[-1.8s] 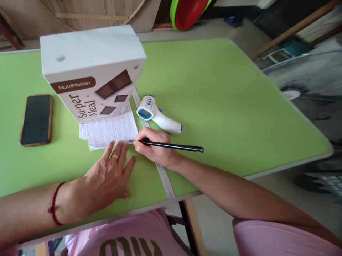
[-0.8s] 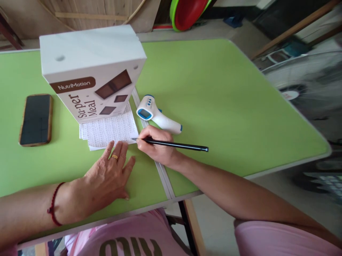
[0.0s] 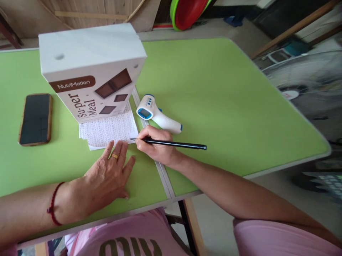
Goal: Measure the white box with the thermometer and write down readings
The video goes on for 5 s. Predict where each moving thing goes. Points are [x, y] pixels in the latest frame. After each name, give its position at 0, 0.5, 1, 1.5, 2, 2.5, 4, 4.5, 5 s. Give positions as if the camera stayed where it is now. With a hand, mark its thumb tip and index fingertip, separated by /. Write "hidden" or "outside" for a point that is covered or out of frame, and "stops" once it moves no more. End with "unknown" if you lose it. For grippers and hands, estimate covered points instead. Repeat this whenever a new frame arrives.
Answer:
white NutriMotion box: [93, 75] [93, 75] [93, 75] [93, 75] [93, 75] [95, 78] [108, 92] stops
white and blue infrared thermometer: [156, 115] [156, 115] [156, 115] [156, 115] [156, 115] [153, 114] [130, 140] stops
black pen: [169, 143] [168, 144] [169, 144] [170, 145] [135, 144] [136, 167] stops
left hand: [126, 194]/[132, 157] [126, 195]/[132, 157] [126, 195]/[132, 156] [127, 195]/[132, 158] [90, 150]/[74, 146] [86, 118]/[84, 89] [98, 113]/[95, 102] [99, 114]/[97, 102] [100, 119]/[97, 104]
right hand: [136, 139]/[142, 145] [135, 139]/[141, 145] [135, 140]/[141, 145] [139, 133]/[138, 133] [138, 132]/[126, 128] [148, 122]/[154, 111] [128, 159]/[127, 150] stops

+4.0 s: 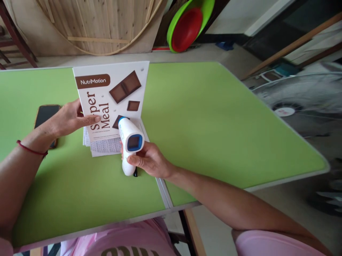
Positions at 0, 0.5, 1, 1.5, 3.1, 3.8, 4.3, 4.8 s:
white NutriMotion box: [111, 100] [112, 99] [111, 99] [111, 99] [97, 85] stops
white and blue infrared thermometer: [130, 144] [130, 144] [130, 144] [153, 135] [165, 130] stops
black pen: [136, 171] [136, 171] [136, 171] [136, 171] [136, 171] [169, 157] [180, 164] [177, 161]
right hand: [127, 163]/[127, 155] [127, 162]/[127, 155] [128, 163]/[128, 154] [143, 150]/[148, 138] [143, 147]/[143, 142] [155, 156]/[151, 140] [145, 157]/[145, 153] [143, 157]/[147, 163]

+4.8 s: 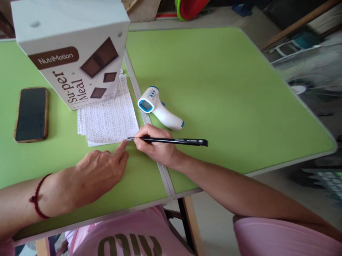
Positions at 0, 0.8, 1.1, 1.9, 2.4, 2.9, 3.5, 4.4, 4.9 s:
black pen: [168, 141] [169, 140] [169, 140] [171, 141] [175, 137] [175, 137] [173, 138] [159, 141] [130, 140]
left hand: [105, 169]/[121, 157] [106, 167]/[123, 155] [106, 167]/[123, 155] [107, 168]/[123, 156] [105, 167]/[122, 157] [106, 167]/[122, 156] [106, 168]/[122, 157] [107, 169]/[121, 158] [57, 102]/[42, 91]
right hand: [134, 139]/[139, 145] [135, 137]/[140, 144] [135, 138]/[140, 145] [136, 138]/[142, 144] [140, 135]/[145, 141] [139, 136]/[145, 142] [138, 136]/[144, 142] [144, 128]/[139, 123] [141, 124]/[129, 119]

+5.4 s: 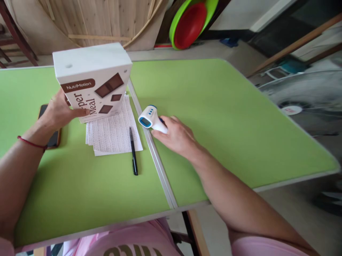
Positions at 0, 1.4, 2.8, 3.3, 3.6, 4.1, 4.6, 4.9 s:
white NutriMotion box: [94, 81] [107, 94] [96, 89] [95, 85] [95, 82] [94, 79] stops
white and blue infrared thermometer: [155, 122] [127, 139] [154, 134] [153, 123] [154, 122] [157, 125] stops
black pen: [133, 151] [133, 151] [133, 151] [133, 151] [133, 151] [141, 144] [166, 149] [172, 153]
left hand: [93, 113]/[85, 96] [101, 124]/[104, 111] [95, 119]/[95, 101] unknown
right hand: [152, 130]/[156, 123] [124, 158]/[125, 153] [145, 141]/[149, 137] [151, 132]/[155, 121] [150, 129]/[155, 120] [142, 145]/[132, 134] [151, 144]/[149, 135] [144, 148]/[140, 145]

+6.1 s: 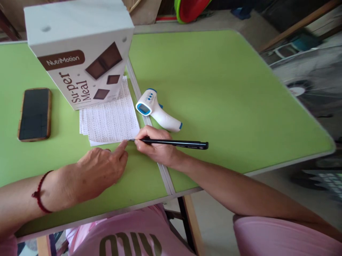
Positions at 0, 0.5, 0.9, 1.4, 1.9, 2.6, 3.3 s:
black pen: [169, 143] [169, 143] [171, 142] [172, 141] [172, 141] [175, 139] [174, 138]

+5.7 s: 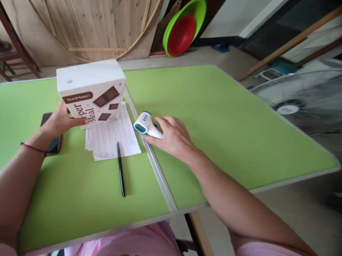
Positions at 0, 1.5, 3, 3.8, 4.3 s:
white NutriMotion box: hidden [108, 103] [100, 90] [93, 92] [93, 92]
white and blue infrared thermometer: [150, 127] [124, 141] [149, 133] [152, 124] [156, 129]
right hand: [145, 134]/[152, 121] [121, 155]/[120, 151] [141, 144]/[143, 137] [148, 133]/[154, 131] [126, 153]/[112, 153]

